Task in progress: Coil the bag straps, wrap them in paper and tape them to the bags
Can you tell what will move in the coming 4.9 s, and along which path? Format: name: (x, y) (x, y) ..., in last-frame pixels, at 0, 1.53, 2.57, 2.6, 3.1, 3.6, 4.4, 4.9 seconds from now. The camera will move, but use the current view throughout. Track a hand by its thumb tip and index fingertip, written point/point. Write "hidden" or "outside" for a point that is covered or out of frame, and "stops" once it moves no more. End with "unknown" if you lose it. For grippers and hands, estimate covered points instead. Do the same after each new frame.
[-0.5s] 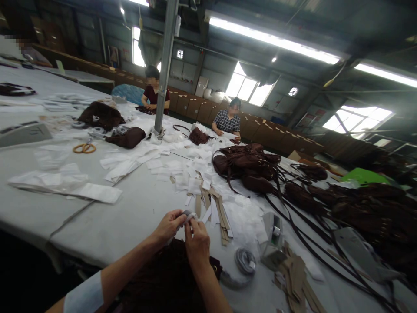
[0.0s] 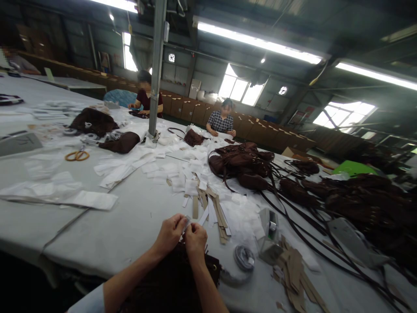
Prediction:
paper-wrapped strap coil: (186, 223) (189, 235) (195, 235) (195, 235) (193, 233) (188, 231) (190, 248) (188, 239)
left hand: (188, 219)/(187, 225) (188, 234)/(188, 236) (189, 239)/(187, 242) (188, 240)/(187, 242) (191, 233)/(194, 225) (188, 229)/(187, 233) (192, 244)/(187, 252) (188, 235)/(187, 243)
right hand: (187, 221)/(185, 229) (190, 235)/(194, 236) (196, 230)/(197, 233) (196, 231)/(197, 233) (194, 232)/(196, 231) (190, 233)/(192, 238) (186, 244)/(192, 247) (200, 224)/(195, 229)

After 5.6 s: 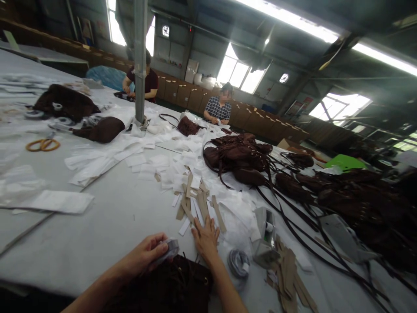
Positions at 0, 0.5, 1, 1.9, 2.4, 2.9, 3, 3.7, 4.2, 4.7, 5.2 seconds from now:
paper-wrapped strap coil: (171, 248) (172, 251) (172, 251) (167, 241) (157, 233) (160, 238) (161, 240) (168, 254) (171, 256) (170, 258) (170, 261)
cardboard strip: hidden hidden hidden (207, 211) (171, 237) (166, 246) (166, 247) (175, 256) (178, 260) (176, 264) (169, 277)
left hand: (171, 244)/(169, 250) (173, 250)/(169, 254) (172, 246)/(169, 252) (165, 234)/(165, 244) (156, 227)/(162, 235) (158, 233)/(159, 240) (159, 235)/(160, 239) (166, 258)/(165, 242) (169, 259)/(165, 245) (168, 259)/(165, 255) (167, 263)/(166, 242)
right hand: (195, 229)/(196, 219) (192, 218)/(193, 217) (193, 219)/(193, 215) (209, 217)/(207, 214) (173, 244)/(170, 246) (170, 253)/(166, 258) (170, 251)/(166, 253) (172, 255)/(172, 242) (174, 256)/(174, 242) (171, 257)/(171, 262) (169, 267)/(166, 262)

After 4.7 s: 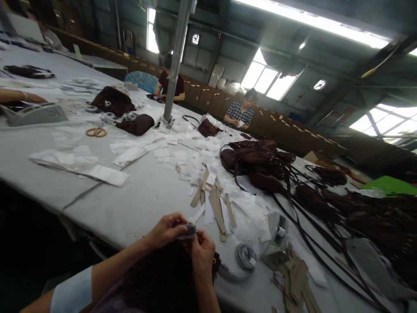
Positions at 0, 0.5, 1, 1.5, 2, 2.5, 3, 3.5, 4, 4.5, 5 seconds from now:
paper-wrapped strap coil: (189, 230) (189, 232) (189, 234) (187, 236) (187, 234) (189, 237) (184, 224) (189, 231) (189, 240) (190, 249) (190, 248)
cardboard strip: (193, 237) (187, 244) (185, 248) (191, 250) (188, 265) (188, 252) (183, 234) (187, 220) (193, 229) (192, 245) (193, 243)
left hand: (188, 228)/(185, 227) (187, 231)/(187, 217) (187, 234)/(185, 224) (185, 236)/(184, 226) (187, 245)/(190, 228) (187, 241)/(189, 230) (187, 219)/(185, 226) (190, 228)/(187, 230) (190, 240)/(192, 244) (185, 256)/(188, 254) (184, 255)/(188, 254)
right hand: (190, 229)/(188, 235) (188, 236)/(184, 234) (190, 236)/(187, 243) (192, 245)/(195, 229) (191, 231)/(188, 238) (195, 226)/(191, 229) (204, 229)/(200, 214) (192, 235)/(186, 233) (191, 238)/(194, 238) (196, 242)/(190, 235) (198, 242)/(191, 231)

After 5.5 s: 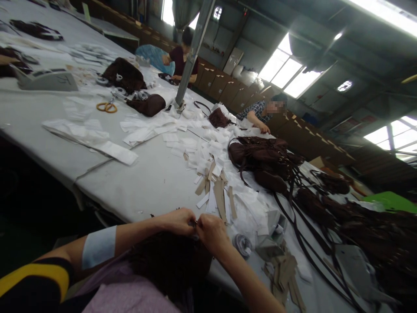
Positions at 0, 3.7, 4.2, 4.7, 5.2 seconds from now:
paper-wrapped strap coil: (194, 226) (195, 216) (196, 215) (193, 214) (193, 212)
cardboard strip: (195, 225) (194, 215) (195, 214) (193, 213) (194, 211)
left hand: (194, 233)/(191, 235) (197, 214)/(193, 215) (197, 214)/(194, 214) (196, 210)/(193, 213) (194, 205)/(189, 212)

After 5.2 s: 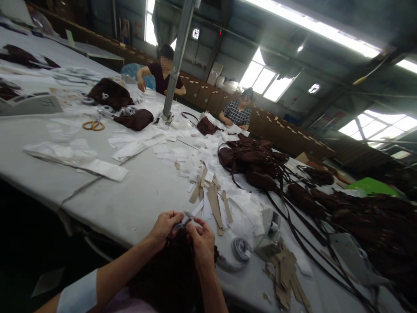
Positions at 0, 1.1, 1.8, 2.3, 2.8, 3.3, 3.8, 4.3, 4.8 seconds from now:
paper-wrapped strap coil: (186, 220) (183, 215) (181, 217) (183, 220) (180, 213) (180, 217) (183, 219) (184, 212) (181, 204)
left hand: (186, 213)/(182, 221) (182, 213)/(180, 217) (179, 214)/(177, 219) (182, 216)/(180, 224) (179, 211)/(181, 217) (180, 215)/(177, 220) (184, 219)/(178, 222) (186, 212)/(181, 206) (187, 210)/(187, 199)
right hand: (189, 223)/(191, 219) (177, 228)/(180, 214) (178, 230)/(177, 219) (189, 221)/(185, 217) (194, 226)/(192, 220) (186, 231)/(190, 215) (181, 239)/(193, 217) (184, 229)/(199, 204) (177, 218)/(186, 194)

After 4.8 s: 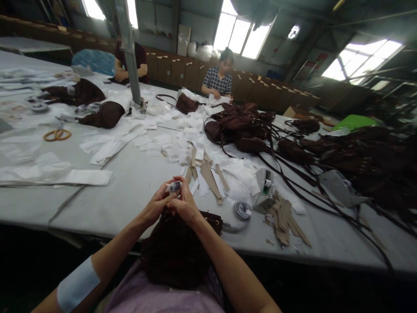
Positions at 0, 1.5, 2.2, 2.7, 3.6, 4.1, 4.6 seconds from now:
brown fringed bag: (179, 247) (180, 224) (178, 227) (179, 225) (184, 230) stops
paper-wrapped strap coil: (175, 188) (151, 178) stops
left hand: (176, 192)/(176, 181) (177, 210)/(184, 204) (174, 209)/(181, 198) (182, 204)/(187, 201) (190, 188)/(192, 191) (189, 192)/(191, 193) (195, 193)/(198, 195)
right hand: (167, 202)/(172, 177) (195, 216)/(193, 204) (187, 225)/(182, 218) (205, 207)/(199, 196) (213, 208)/(210, 196) (217, 217)/(215, 214) (209, 234)/(206, 235)

